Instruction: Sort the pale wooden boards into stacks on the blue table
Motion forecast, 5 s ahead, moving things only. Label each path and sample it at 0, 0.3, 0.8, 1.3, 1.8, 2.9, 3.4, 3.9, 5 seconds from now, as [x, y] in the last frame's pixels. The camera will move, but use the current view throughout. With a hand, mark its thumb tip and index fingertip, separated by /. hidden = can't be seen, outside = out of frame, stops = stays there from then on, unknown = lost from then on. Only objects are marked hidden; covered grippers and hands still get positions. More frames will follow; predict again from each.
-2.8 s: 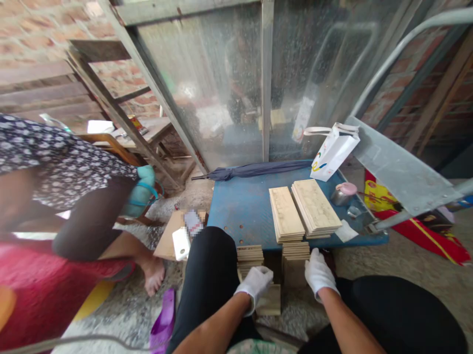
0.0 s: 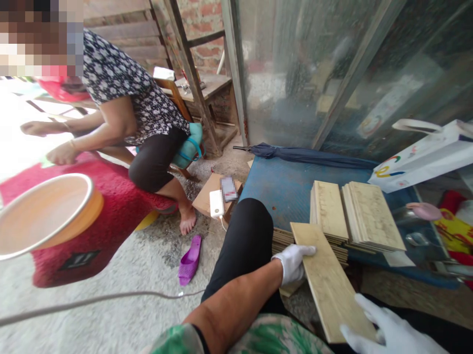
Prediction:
pale wooden board: [330, 280] [321, 269] [315, 260] [325, 227] [329, 200] [329, 197] [336, 200] stops
pale wooden board: hidden hidden hidden hidden hidden hidden [328, 260] [327, 264] [333, 279]
left hand: [314, 253]/[321, 251] [310, 244]/[317, 242] [318, 241]/[319, 241] [305, 227]/[306, 240] [321, 258]/[318, 269] [325, 260]/[322, 270] [325, 263]/[319, 271] [323, 267]/[315, 273] [317, 260]/[325, 272]
right hand: [354, 314]/[357, 290] [314, 274]/[338, 254] [301, 272]/[325, 244] [312, 229]/[337, 216] [314, 203]/[340, 202] [319, 200]/[336, 206] [350, 260]/[347, 263] [342, 269]/[340, 270] unknown

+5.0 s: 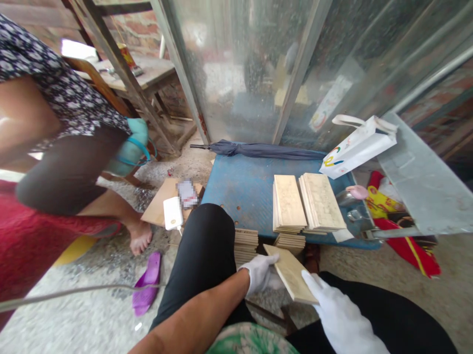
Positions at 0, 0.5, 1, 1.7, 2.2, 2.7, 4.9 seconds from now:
pale wooden board: [291, 273] [292, 282] [291, 245] [291, 197] [288, 196] [289, 196] [292, 202]
left hand: [278, 256]/[286, 266] [287, 260]/[287, 264] [296, 234]/[295, 240] [285, 198]/[283, 199] [283, 198]/[282, 195] [287, 202]/[281, 192] unknown

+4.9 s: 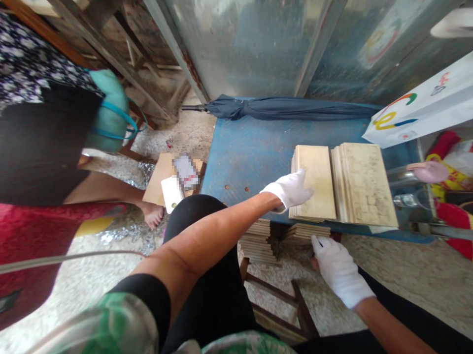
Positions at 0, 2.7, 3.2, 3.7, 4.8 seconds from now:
right hand: [322, 251]/[313, 238] [295, 191]/[320, 168] [304, 179]/[325, 172] [306, 182]/[326, 172] unknown

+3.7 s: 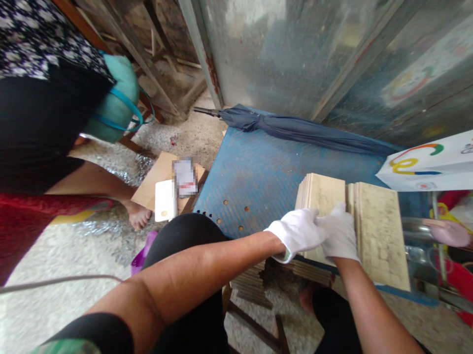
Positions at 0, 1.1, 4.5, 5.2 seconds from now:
pale wooden board: hidden hidden [342, 229] [325, 215]
left hand: [332, 230]/[320, 230] [335, 229]/[320, 216] [343, 209]/[323, 203] [323, 187]/[310, 182]

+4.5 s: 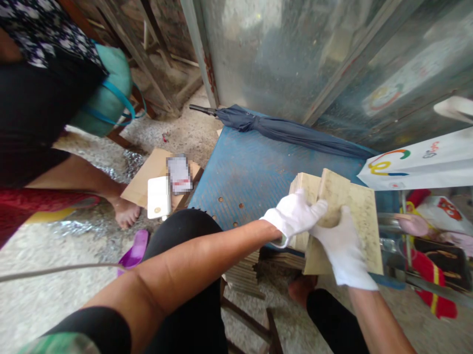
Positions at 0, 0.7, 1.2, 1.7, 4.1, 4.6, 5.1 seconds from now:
pale wooden board: [328, 220] [314, 210] [315, 212] [315, 212] hidden hidden hidden
pale wooden board: hidden hidden hidden hidden [336, 250] [318, 237] [327, 223]
left hand: [330, 202]/[313, 198] [313, 182]/[301, 180] [315, 185]/[303, 180] [321, 192]/[314, 185] [325, 208]/[322, 217] unknown

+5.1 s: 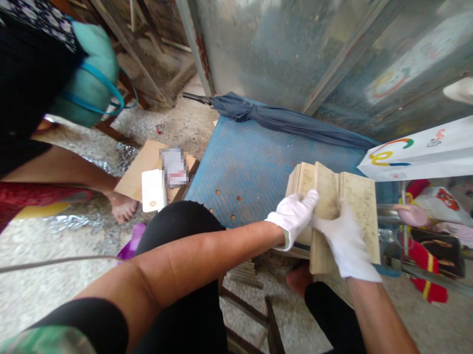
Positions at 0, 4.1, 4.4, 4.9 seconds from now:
pale wooden board: [325, 214] [309, 196] [309, 196] hidden
pale wooden board: hidden [377, 282] [346, 218] [323, 202]
right hand: [307, 212]/[329, 200] outside/[418, 338] [367, 260]/[366, 249] unknown

